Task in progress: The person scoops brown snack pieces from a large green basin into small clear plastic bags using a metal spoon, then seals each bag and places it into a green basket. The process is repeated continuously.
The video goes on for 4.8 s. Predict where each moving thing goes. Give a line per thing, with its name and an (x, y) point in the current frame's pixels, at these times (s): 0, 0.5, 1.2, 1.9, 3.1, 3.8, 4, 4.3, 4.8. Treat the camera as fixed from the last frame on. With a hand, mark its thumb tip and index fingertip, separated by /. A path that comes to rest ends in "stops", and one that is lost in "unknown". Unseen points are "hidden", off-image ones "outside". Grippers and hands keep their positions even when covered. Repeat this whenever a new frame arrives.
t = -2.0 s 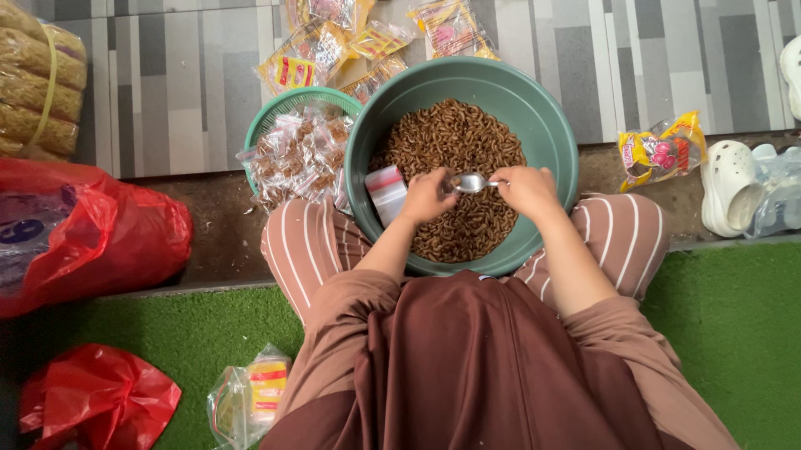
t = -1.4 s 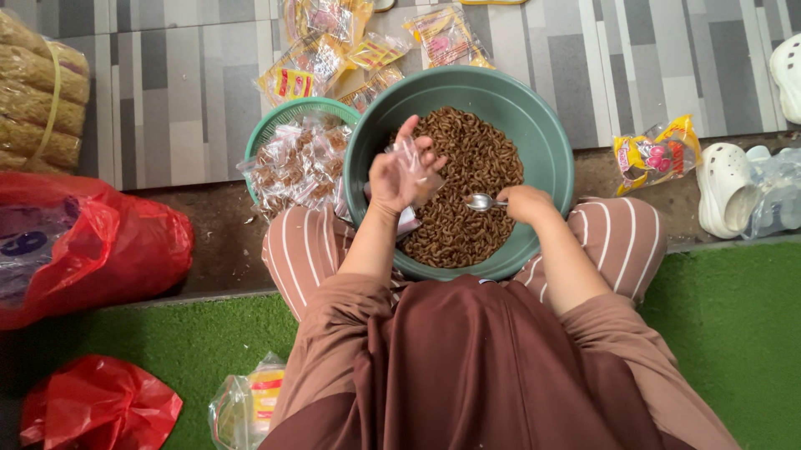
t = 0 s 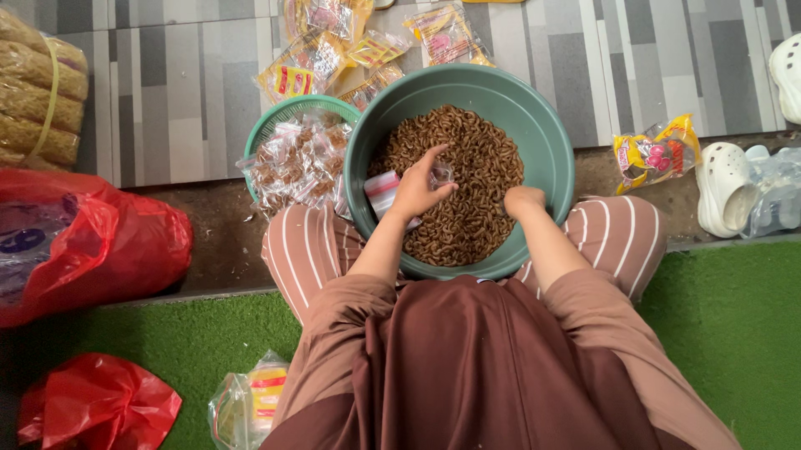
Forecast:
metal spoon: (506, 204) (522, 175) stops
small clear plastic bag: (441, 176) (456, 183) (465, 181) (463, 184) (415, 147) hidden hidden hidden hidden
small clear plastic bag: hidden hidden hidden hidden hidden hidden hidden (390, 188) (418, 154)
left hand: (456, 189)/(446, 145) (463, 199)/(458, 153) (457, 180)/(465, 176) (457, 180)/(457, 180) (407, 144)/(408, 136) (393, 176)/(386, 168) (386, 181)/(385, 174) (382, 178)/(384, 174) (409, 159)/(407, 158)
right hand: (519, 208)/(519, 211) (462, 189)/(462, 186) (478, 177)/(474, 172) (468, 183)/(469, 176) (474, 180)/(480, 174) (472, 185)/(473, 175) (471, 186)/(471, 175) (472, 190)/(470, 178) (469, 185)/(470, 167)

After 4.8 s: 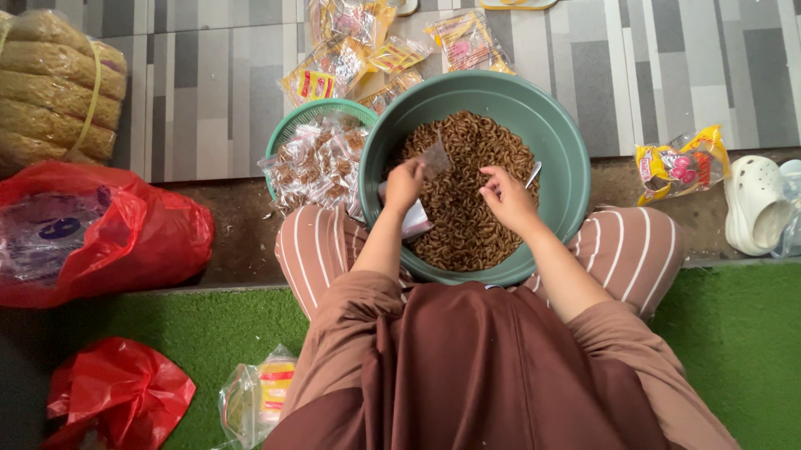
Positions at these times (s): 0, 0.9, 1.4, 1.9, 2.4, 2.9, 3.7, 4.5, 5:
metal spoon: (532, 176) (532, 176) (532, 176) (532, 176) (528, 180) (517, 215) (479, 197) (473, 183) (474, 196)
small clear plastic bag: (433, 159) (461, 188) (463, 185) (473, 207) (439, 188) (435, 184) (422, 177) (431, 183) (461, 201)
left hand: (424, 164)/(422, 162) (470, 197)/(466, 200) (480, 199)/(477, 201) (476, 221)/(482, 192) (450, 194)/(441, 182) (445, 187)/(437, 176) (434, 174)/(424, 166) (443, 188)/(432, 174) (464, 212)/(462, 185)
right hand: (483, 191)/(484, 172) (475, 196)/(479, 199) (481, 200)/(473, 191) (469, 213)/(469, 203) (523, 201)/(517, 192) (528, 202)/(530, 199) (490, 203)/(476, 196) (496, 191)/(482, 189) (494, 199)/(484, 198)

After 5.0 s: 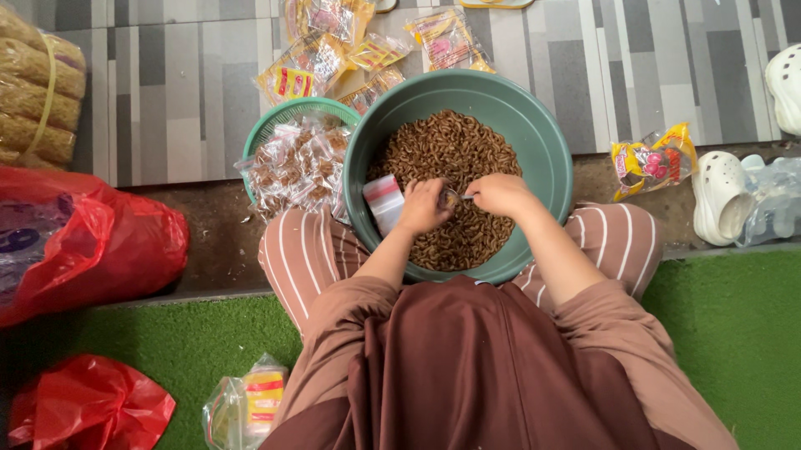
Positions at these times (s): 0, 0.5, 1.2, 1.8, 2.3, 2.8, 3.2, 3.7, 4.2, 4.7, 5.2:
metal spoon: (463, 196) (485, 179) (478, 196) (475, 195) (469, 194) (463, 168) (513, 191) (523, 196) (536, 203) stops
small clear plastic bag: (446, 199) (434, 180) (421, 176) (420, 163) (418, 165) (431, 175) (433, 176) (442, 182) (460, 171) (463, 175) (462, 177)
left hand: (448, 210)/(447, 183) (448, 184)/(433, 168) (400, 155)/(427, 127) (435, 165)/(424, 142) (434, 166)/(422, 144) (445, 183)/(430, 153) (448, 187)/(434, 151) (458, 191)/(440, 149) (465, 193)/(469, 172) (450, 169)/(455, 168) (454, 172)/(453, 172)
right hand: (479, 197)/(468, 196) (509, 188)/(496, 177) (500, 202)/(485, 196) (492, 199)/(481, 195) (486, 200)/(473, 195) (493, 177)/(477, 165) (529, 191)/(529, 191) (482, 175)/(485, 150) (477, 163)/(473, 161) (478, 167)/(476, 162) (473, 173)/(468, 156)

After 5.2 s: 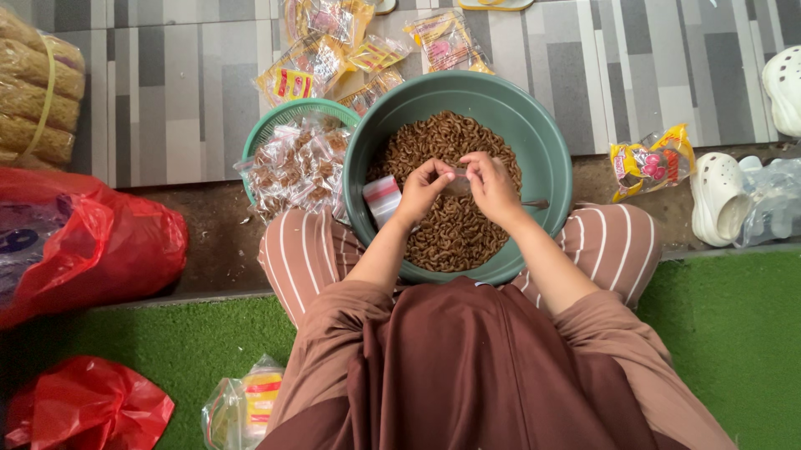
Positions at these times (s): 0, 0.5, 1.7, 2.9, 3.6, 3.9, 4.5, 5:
small clear plastic bag: hidden hidden hidden hidden (390, 161) (425, 170) (459, 140) (460, 143)
left hand: (451, 175)/(451, 175) (455, 180)/(454, 181) (437, 164)/(435, 166) (372, 175)/(372, 172) (383, 160)/(378, 157) (439, 158)/(431, 164) (472, 156)/(466, 153) (466, 151)/(462, 149)
right hand: (470, 176)/(465, 159) (461, 184)/(465, 180) (468, 180)/(477, 179) (460, 205)/(457, 188) (463, 200)/(458, 183) (463, 179)/(461, 161) (473, 141)/(461, 146) (468, 147)/(467, 152)

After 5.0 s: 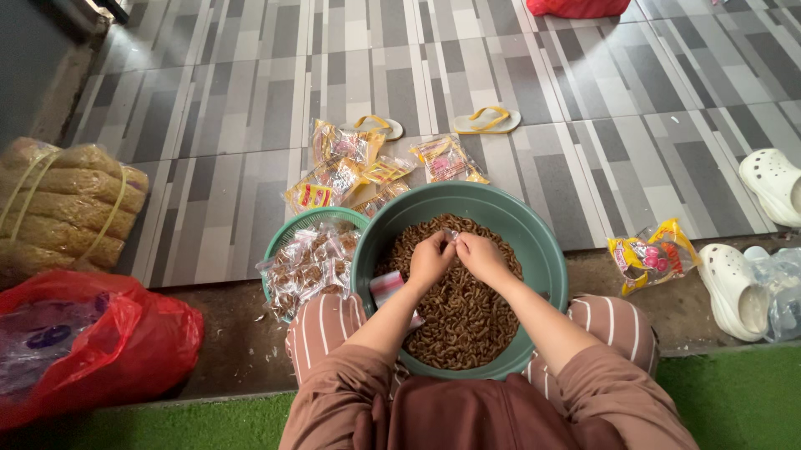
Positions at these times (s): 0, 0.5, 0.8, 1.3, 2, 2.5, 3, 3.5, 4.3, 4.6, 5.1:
metal spoon: (542, 295) (542, 295) (542, 295) (542, 295) (510, 265) (475, 271) (474, 244) (473, 238) (470, 227) (475, 217) (502, 274)
small clear plastic bag: (451, 238) (449, 237) (447, 238) (449, 236) (433, 208) (437, 219) (434, 231) (459, 259) (456, 258) (452, 247) (423, 227)
left hand: (455, 244)/(453, 242) (448, 236)/(447, 237) (462, 252)/(459, 248) (455, 246)/(443, 232) (447, 213)/(436, 200) (447, 230)/(434, 208) (442, 242)/(430, 224) (458, 273)/(452, 249) (459, 272)/(455, 245) (458, 259)/(454, 239) (405, 214)/(423, 187)
right hand: (458, 241)/(459, 245) (460, 238)/(460, 234) (464, 245)/(454, 239) (471, 230)/(465, 228) (531, 266)/(533, 270) (491, 284)/(474, 282) (498, 258)/(485, 256) (501, 254)/(488, 252) (507, 251)/(496, 248) (519, 243)/(505, 236) (522, 282)/(528, 286)

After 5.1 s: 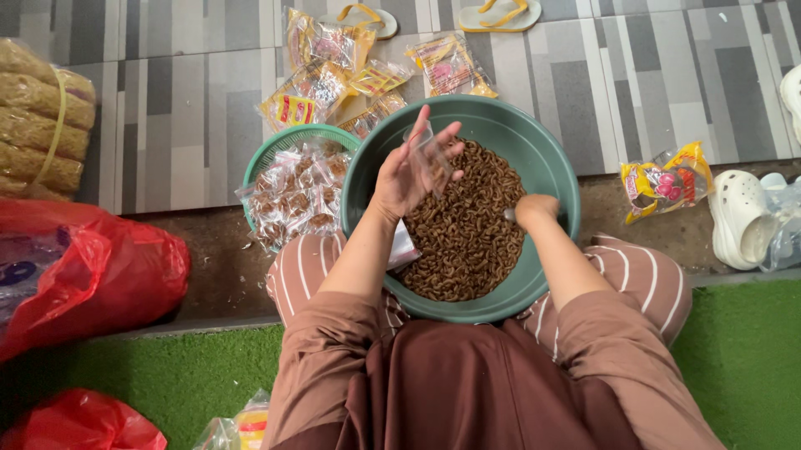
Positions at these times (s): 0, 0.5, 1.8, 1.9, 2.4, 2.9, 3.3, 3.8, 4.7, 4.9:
small clear plastic bag: (425, 160) (451, 178) (471, 166) (472, 166) (470, 171) (470, 181) (473, 182) (466, 168) (463, 179) (458, 172)
left hand: (405, 145)/(426, 108) (433, 154)/(486, 171) (460, 167)/(472, 177) (456, 164)/(471, 177) (462, 169)/(467, 173) (466, 174)/(471, 179) (468, 177)/(472, 175) (457, 162)/(457, 162) (461, 168)/(459, 169) (450, 159)/(448, 162)
right hand: (525, 213)/(532, 216) (495, 163)/(494, 145) (478, 173)/(477, 172) (478, 172)/(479, 173) (475, 174)/(475, 172) (476, 172)/(472, 170) (480, 167)/(472, 167) (481, 166)/(485, 152) (471, 178)/(476, 177) (472, 178)/(479, 177)

